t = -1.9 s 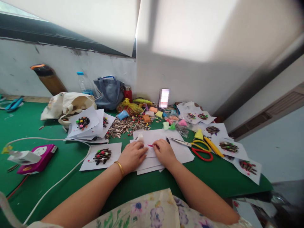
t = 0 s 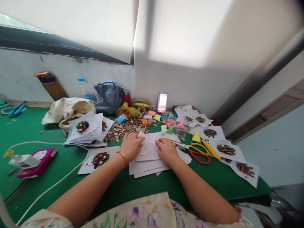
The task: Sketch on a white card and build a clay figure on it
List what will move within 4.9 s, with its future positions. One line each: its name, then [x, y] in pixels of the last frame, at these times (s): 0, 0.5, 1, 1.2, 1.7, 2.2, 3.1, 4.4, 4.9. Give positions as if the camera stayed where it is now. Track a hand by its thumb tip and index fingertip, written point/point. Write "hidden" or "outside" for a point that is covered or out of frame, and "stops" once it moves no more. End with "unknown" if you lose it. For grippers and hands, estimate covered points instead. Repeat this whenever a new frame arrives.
pink sculpting tool: [161, 142] [166, 145] stops
small bag of white clay: [141, 134] [148, 132] stops
small bag of black clay: [181, 135] [181, 135] [179, 133] [161, 136] [147, 144] [147, 148] [150, 150] stops
left hand: [141, 144]/[145, 139] [148, 144]/[152, 138] [143, 143]/[145, 143] [143, 144]/[145, 143] [144, 146]/[144, 146] [146, 149]/[145, 149] stops
right hand: [159, 147]/[156, 143] [168, 139]/[166, 135] [181, 135]/[179, 133] [164, 139]/[160, 135] [150, 147]/[146, 146] [150, 148]/[146, 147] [147, 151]/[146, 149] stops

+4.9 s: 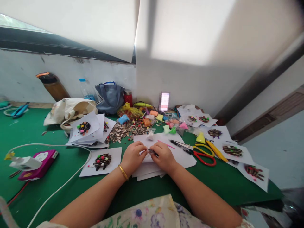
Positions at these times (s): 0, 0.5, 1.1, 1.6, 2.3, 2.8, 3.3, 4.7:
small bag of black clay: [153, 152] [153, 152] [154, 151] [154, 151] [155, 152] [163, 140] [166, 139] [166, 139]
right hand: [152, 152]/[149, 151] [152, 152]/[150, 152] [152, 152]/[150, 151] [153, 151]/[151, 150] [152, 152]/[150, 152] [162, 142]/[161, 136] [154, 155]/[145, 149] [154, 151]/[149, 147]

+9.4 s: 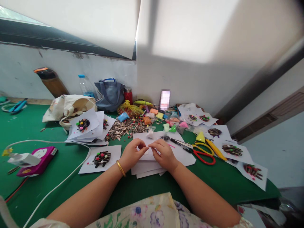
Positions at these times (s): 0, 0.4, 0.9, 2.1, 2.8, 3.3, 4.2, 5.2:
left hand: [148, 147]/[144, 149] [146, 146]/[144, 148] [146, 146]/[144, 148] [142, 144]/[144, 145] [147, 152]/[147, 152] [147, 152]/[148, 151] [144, 152]/[150, 151] [143, 152]/[149, 151]

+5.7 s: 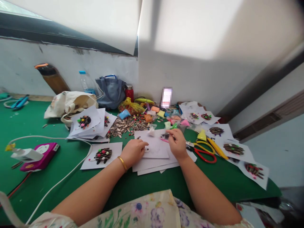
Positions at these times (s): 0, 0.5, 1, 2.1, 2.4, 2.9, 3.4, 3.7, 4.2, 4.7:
small bag of pale green clay: [168, 125] [168, 125] [163, 124] [151, 143] [152, 145] [152, 146] [152, 145] stops
left hand: [143, 148]/[149, 146] [142, 146]/[147, 144] [147, 143]/[148, 138] [146, 144]/[146, 144] [148, 145]/[149, 143] [148, 145]/[148, 145] [148, 144]/[148, 146] [147, 143]/[146, 146] [146, 141]/[144, 144] [146, 141]/[149, 141]
right hand: [172, 136]/[166, 132] [174, 129]/[173, 126] [169, 126]/[170, 131] [149, 147]/[149, 140] [149, 148]/[148, 144] [150, 148]/[150, 143] stops

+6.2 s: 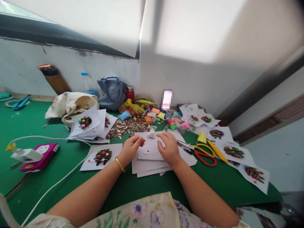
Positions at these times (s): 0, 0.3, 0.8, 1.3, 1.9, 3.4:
left hand: [143, 138]/[144, 142] [147, 142]/[143, 144] [148, 144]/[148, 145] [149, 146]/[146, 147] [149, 144]/[147, 149] [142, 142]/[145, 140]
right hand: [159, 141]/[157, 135] [155, 145]/[152, 139] [154, 146]/[151, 141] [154, 147]/[150, 142] [149, 149]/[148, 145] [145, 151]/[144, 152]

